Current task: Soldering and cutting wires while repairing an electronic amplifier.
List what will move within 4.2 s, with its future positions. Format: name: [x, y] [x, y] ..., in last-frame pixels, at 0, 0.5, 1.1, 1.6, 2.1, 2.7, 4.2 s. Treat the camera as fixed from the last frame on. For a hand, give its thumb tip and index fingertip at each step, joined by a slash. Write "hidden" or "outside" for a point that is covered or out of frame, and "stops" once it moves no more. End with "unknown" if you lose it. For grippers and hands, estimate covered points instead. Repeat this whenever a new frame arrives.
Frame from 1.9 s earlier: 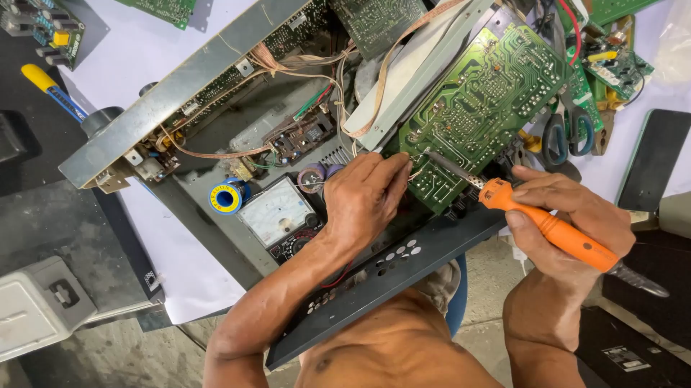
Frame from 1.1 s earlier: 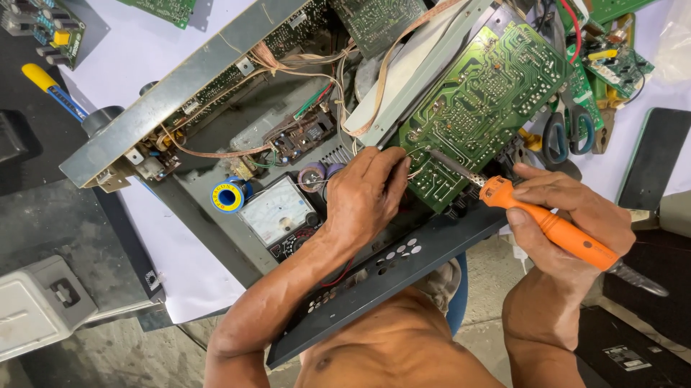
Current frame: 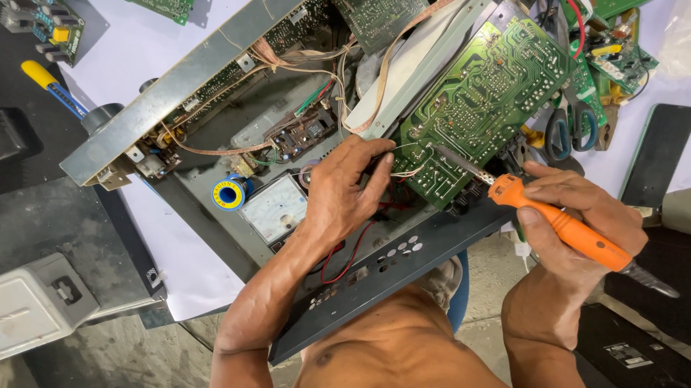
orange soldering iron: [554, 218] [561, 221] [545, 218] [546, 218] [545, 218] [569, 227] [570, 233]
thin piece of solder wire: [408, 145] [415, 153] [415, 151] [415, 151] [417, 156] [424, 165] [428, 166]
left hand: [389, 156]/[391, 145] [402, 158]/[399, 154] [405, 156]/[398, 152] [405, 155]/[400, 153] [406, 160]/[402, 158] [416, 167]/[410, 165] [418, 170]/[412, 168]
right hand: [527, 212]/[580, 202] [531, 212]/[548, 201] [518, 214]/[573, 202] [515, 210]/[529, 196] [514, 208]/[526, 192] [534, 222]/[558, 203] [547, 221]/[583, 212]

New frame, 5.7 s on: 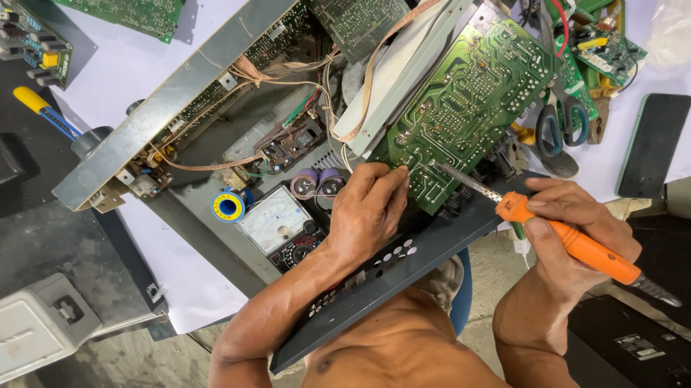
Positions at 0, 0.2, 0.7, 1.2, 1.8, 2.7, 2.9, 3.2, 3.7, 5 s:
orange soldering iron: [561, 234] [561, 234] [553, 232] [544, 237] [538, 244] [542, 238] [540, 240] [541, 240] [544, 238] hidden
thin piece of solder wire: [417, 166] [416, 166] [416, 165] [417, 165] hidden hidden hidden hidden hidden [204, 242]
left hand: [407, 181]/[401, 171] [407, 180]/[401, 170] [407, 179]/[401, 168] [408, 178]/[403, 168] [410, 175]/[408, 168] [412, 169]/[407, 176] [412, 169]/[407, 177] [412, 169]/[408, 174] [412, 170]/[411, 171] [200, 253]/[196, 248]
right hand: [533, 218]/[543, 213] [532, 218]/[542, 210] [521, 216]/[531, 208] [513, 225]/[525, 209] [511, 227]/[524, 214] stops

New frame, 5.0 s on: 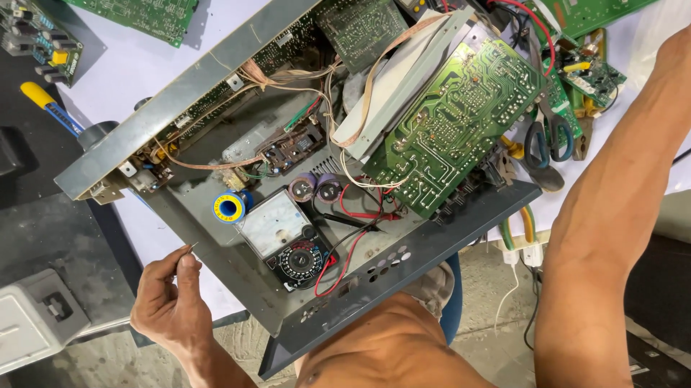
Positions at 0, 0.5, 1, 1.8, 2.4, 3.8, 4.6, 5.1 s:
orange soldering iron: hidden hidden hidden hidden hidden outside outside [487, 212]
blue and yellow solder spool: [230, 207] [230, 207] [230, 207] [210, 212] [196, 210] [232, 215] stops
thin piece of solder wire: [193, 246] [221, 235] [226, 232] hidden hidden hidden hidden [449, 219]
left hand: [189, 256]/[184, 252] [216, 245]/[215, 242] [221, 244]/[221, 239] [228, 214]/[195, 189] [212, 232]/[188, 197] [261, 267]/[239, 228] [306, 238]/[263, 176] [430, 229]/[436, 227]

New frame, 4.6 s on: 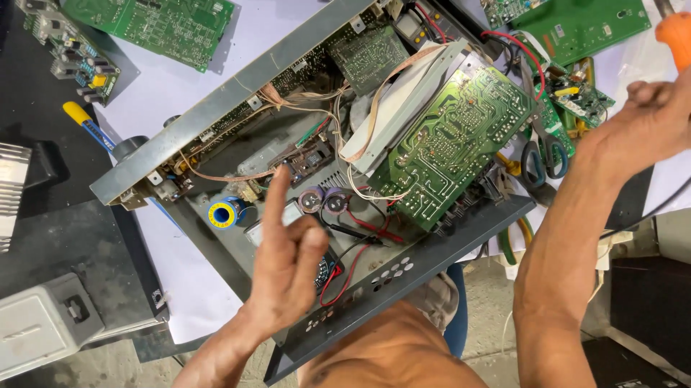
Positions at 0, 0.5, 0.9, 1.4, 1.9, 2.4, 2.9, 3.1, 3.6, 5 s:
orange soldering iron: [677, 39] [474, 205] [470, 214] [505, 222] [485, 225] [479, 223] [475, 223] [474, 225] [452, 233] [475, 236]
thin piece of solder wire: hidden [447, 223] [434, 231] [393, 161] stops
left hand: [316, 234]/[280, 179] [429, 233]/[436, 231] [419, 231]/[421, 224] [386, 164]/[381, 163] [382, 168]/[375, 172] stops
right hand: [685, 73]/[670, 78] [444, 230]/[456, 216] [447, 230]/[455, 215] [501, 232]/[513, 212] [475, 227]/[487, 218] [471, 226]/[483, 215] [469, 228]/[481, 218] [466, 229]/[478, 220] [445, 242]/[459, 229] [469, 241]/[484, 229]

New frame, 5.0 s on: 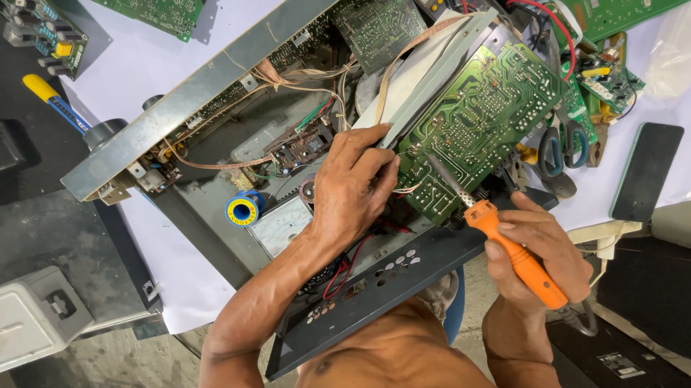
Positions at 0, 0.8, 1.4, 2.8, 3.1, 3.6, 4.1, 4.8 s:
orange soldering iron: [513, 251] [502, 241] [504, 239] [502, 238] [503, 238] [511, 235] stops

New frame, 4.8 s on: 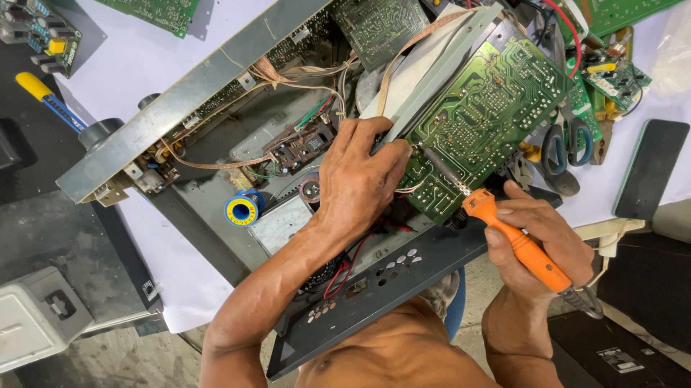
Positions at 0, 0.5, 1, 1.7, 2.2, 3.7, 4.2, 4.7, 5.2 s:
orange soldering iron: [513, 236] [512, 236] [537, 234] [508, 223] [548, 227] [527, 218] stops
thin piece of solder wire: hidden hidden hidden [452, 202] [417, 134] [431, 125] [430, 126] [425, 129] [425, 130]
left hand: [408, 145]/[398, 151] [407, 144]/[397, 152] [409, 154]/[404, 153] [432, 197]/[427, 191] [408, 140]/[401, 149] [421, 131]/[411, 131] [420, 133]/[412, 131] [412, 136]/[406, 141] [413, 135]/[407, 141]
right hand: [489, 232]/[507, 216] [488, 232]/[506, 217] [509, 237]/[533, 211] [480, 216]/[501, 199] [525, 214]/[547, 200] [500, 203]/[522, 187] [506, 204]/[528, 189] [502, 205]/[523, 189] [497, 206]/[521, 190]

